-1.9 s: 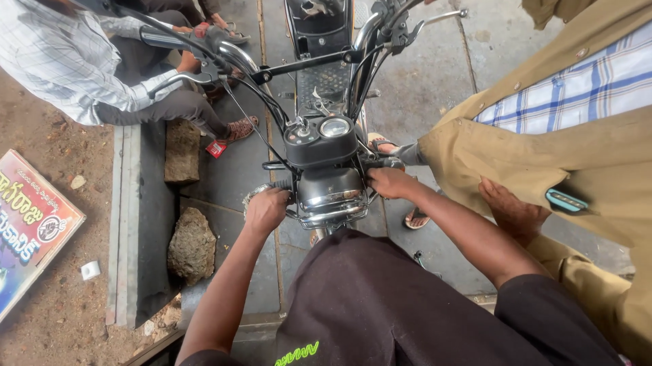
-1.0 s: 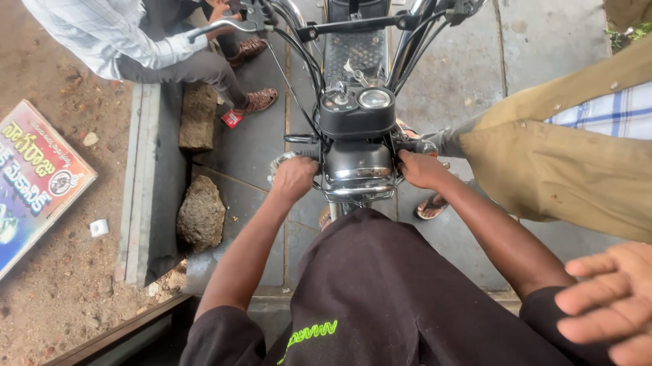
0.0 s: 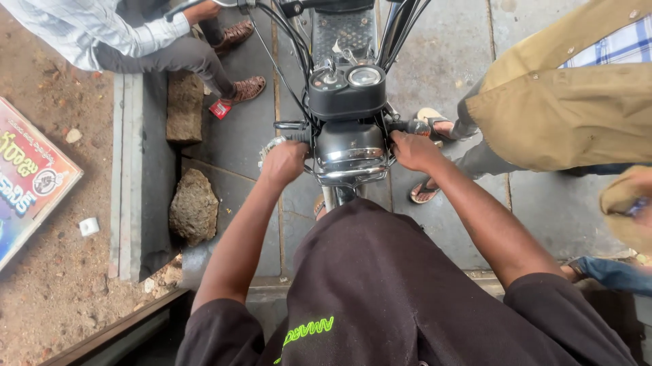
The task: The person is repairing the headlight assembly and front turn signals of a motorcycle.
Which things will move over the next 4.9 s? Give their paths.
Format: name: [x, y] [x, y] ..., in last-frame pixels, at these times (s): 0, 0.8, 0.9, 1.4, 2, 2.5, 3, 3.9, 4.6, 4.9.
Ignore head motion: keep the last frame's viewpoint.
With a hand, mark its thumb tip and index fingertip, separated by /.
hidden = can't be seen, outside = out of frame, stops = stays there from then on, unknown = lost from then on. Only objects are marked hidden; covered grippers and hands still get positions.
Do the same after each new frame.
crumpled dirty rag: [268, 149] [270, 153] [270, 154] [269, 155] [274, 153] [276, 152] [273, 156] [394, 198] [402, 216] [403, 218]
motorcycle headlight assembly with chrome guard: [349, 148] [351, 153] [351, 152] [351, 152] [354, 154] [355, 155] [354, 156] [351, 156] [362, 152] [357, 151]
left hand: [301, 154]/[305, 155] [305, 157]/[307, 159] [304, 158]/[305, 161] [300, 161]/[306, 159] [302, 160]/[307, 158] [303, 159]/[310, 154] [303, 162]/[309, 161] [358, 204]/[345, 172] [314, 157]/[313, 155] [308, 156]/[310, 158]
right hand: [394, 145]/[396, 138] [396, 148]/[397, 140] [396, 148]/[398, 141] [400, 149]/[399, 141] [398, 149]/[398, 142] [398, 150]/[399, 146] [397, 153]/[398, 150] [395, 197]/[385, 185] [400, 194]/[396, 193] [404, 201]/[400, 198]

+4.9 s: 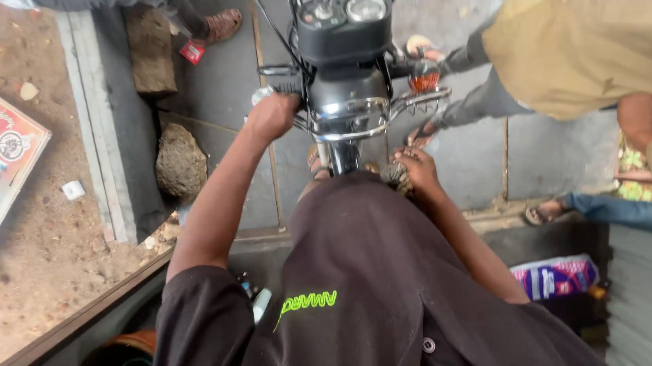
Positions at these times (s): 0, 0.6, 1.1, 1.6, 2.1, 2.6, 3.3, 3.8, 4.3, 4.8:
crumpled dirty rag: [397, 175] [421, 137] [370, 155] [371, 165] [398, 146] [431, 124] [423, 124] [442, 135] [313, 186] [285, 204]
left hand: [293, 109]/[296, 111] [298, 112]/[298, 114] [352, 157]/[355, 80] [340, 148]/[358, 92] [337, 145]/[356, 91] [337, 151]/[341, 151] [333, 145]/[351, 142] [333, 157]/[332, 154] [302, 181]/[302, 195] [275, 187]/[279, 207]
right hand: [399, 157]/[395, 153] [422, 116]/[419, 112] [372, 149]/[362, 146] [379, 153]/[369, 159] [401, 102]/[402, 99] [399, 108]/[398, 106] [399, 109]/[394, 105] [437, 87]/[426, 96] [406, 45]/[407, 45] [401, 51]/[399, 39]

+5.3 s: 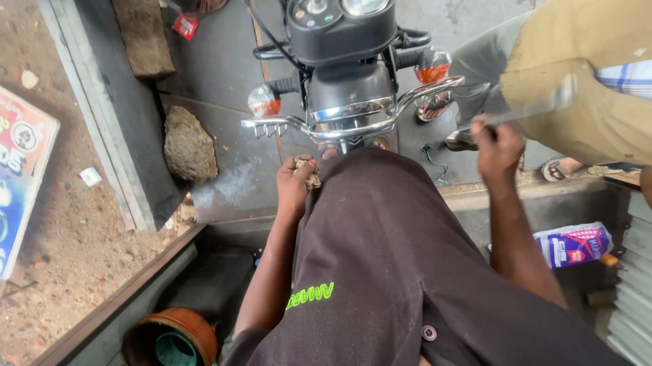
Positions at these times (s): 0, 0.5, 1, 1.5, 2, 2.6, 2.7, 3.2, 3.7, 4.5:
crumpled dirty rag: [308, 173] [338, 156] [317, 173] [331, 163] hidden hidden hidden hidden hidden hidden
steel ring spanner: [522, 112] [450, 167] [455, 53] [436, 120] [428, 46] [434, 145] [430, 153] [412, 48] [430, 121] [425, 125]
motorcycle headlight assembly with chrome guard: [349, 99] [349, 99] [349, 99] [345, 113] [342, 120] [346, 116] [343, 120] [344, 118] stops
left hand: [312, 163]/[312, 158] [336, 137]/[341, 134] [316, 158]/[318, 152] [334, 151]/[329, 132] [323, 137]/[327, 132] [329, 137]/[329, 130] [326, 136]/[326, 130] [327, 138]/[328, 132] [328, 137]/[329, 135] [323, 137]/[323, 133]
right hand: [478, 125]/[477, 122] [445, 158]/[433, 139] [428, 60]/[428, 74] [415, 109]/[419, 106] [409, 64]/[414, 68] [415, 131]/[413, 123] [413, 134]/[412, 127] [405, 66]/[404, 54] [408, 102]/[411, 105] [401, 114]/[404, 114]

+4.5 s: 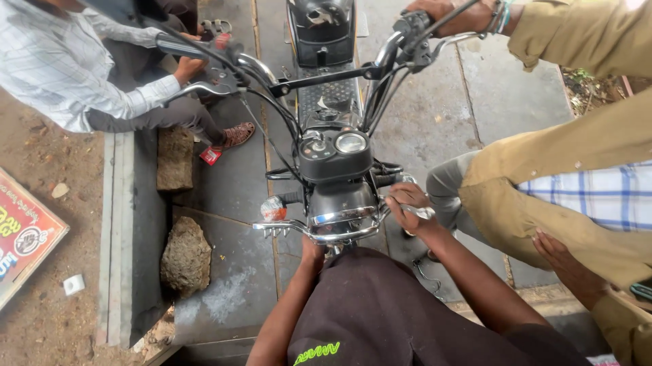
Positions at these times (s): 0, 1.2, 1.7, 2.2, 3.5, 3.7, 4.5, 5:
steel ring spanner: [407, 207] [422, 240] [397, 214] [392, 211] [398, 224] [403, 243] [396, 224] [405, 222]
motorcycle headlight assembly with chrome guard: [343, 207] [343, 191] [344, 188] [344, 189] [367, 198] [366, 196] [362, 196] [355, 194]
left hand: [328, 226]/[328, 223] [316, 234]/[300, 229] [334, 199]/[324, 182] [340, 189]/[331, 179] [354, 216]/[365, 193] [351, 217]/[364, 194] [350, 214]/[360, 194] [345, 218]/[359, 195]
right hand: [389, 199]/[392, 200] [416, 243]/[418, 246] [385, 214]/[394, 220] [391, 213]/[389, 207] [395, 226]/[398, 216] [400, 238]/[391, 235] [395, 233]/[397, 213] [405, 231]/[405, 216]

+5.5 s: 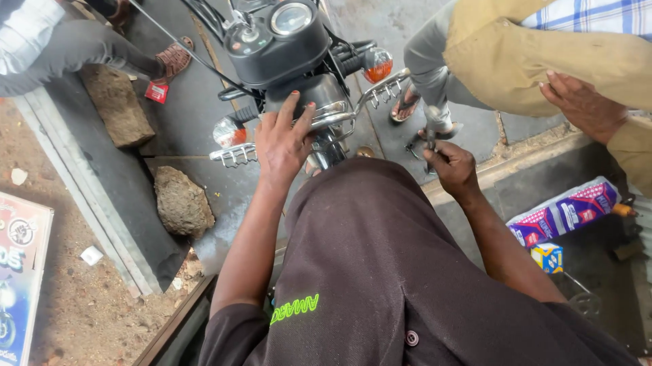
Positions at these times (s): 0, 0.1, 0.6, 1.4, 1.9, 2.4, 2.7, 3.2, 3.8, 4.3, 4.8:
steel ring spanner: [431, 137] [439, 153] [373, 115] [372, 125] [379, 128] [370, 131] [375, 125] [369, 116] [368, 120] [369, 120] [373, 127]
motorcycle headlight assembly with chrome guard: [311, 104] [311, 102] [315, 102] [310, 111] [311, 117] [309, 117] [310, 113] [312, 113] [310, 113] stops
left hand: [307, 137]/[312, 104] [306, 135]/[311, 103] [311, 133]/[315, 103] [312, 145]/[312, 107] [303, 148]/[307, 105] [302, 151]/[304, 107] [295, 139]/[306, 105] [307, 146]/[311, 109] [302, 146]/[308, 109] stops
right hand: [423, 154]/[422, 150] [430, 147]/[421, 140] [376, 132]/[374, 113] [370, 136]/[369, 113] [378, 138]/[381, 138] [370, 139]/[369, 120] [376, 137]/[380, 136] [371, 130]/[370, 110] [370, 136]/[368, 117] [369, 135]/[369, 117] [373, 137]/[373, 135]

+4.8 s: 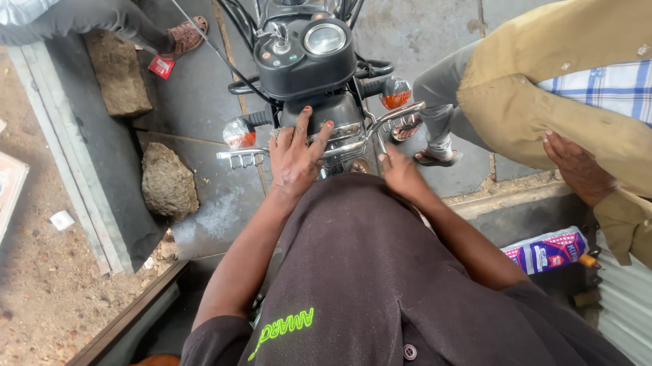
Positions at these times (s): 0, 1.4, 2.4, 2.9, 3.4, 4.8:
crumpled dirty rag: hidden hidden [284, 178] [273, 209] hidden hidden
steel ring spanner: [382, 144] [379, 139] [399, 137] [419, 122] [287, 149] [242, 99]
motorcycle headlight assembly with chrome guard: [325, 124] [325, 123] [322, 128] [322, 128] [309, 123] [345, 130]
left hand: [311, 151]/[329, 125] [308, 150]/[325, 118] [298, 178]/[290, 161] [266, 199]/[271, 194] [218, 155]/[212, 138] [275, 136]/[272, 134]
right hand: [381, 155]/[380, 152] [374, 147]/[373, 129] [399, 152]/[400, 152] [421, 144]/[413, 140] [300, 145]/[290, 152] [241, 112]/[259, 108]

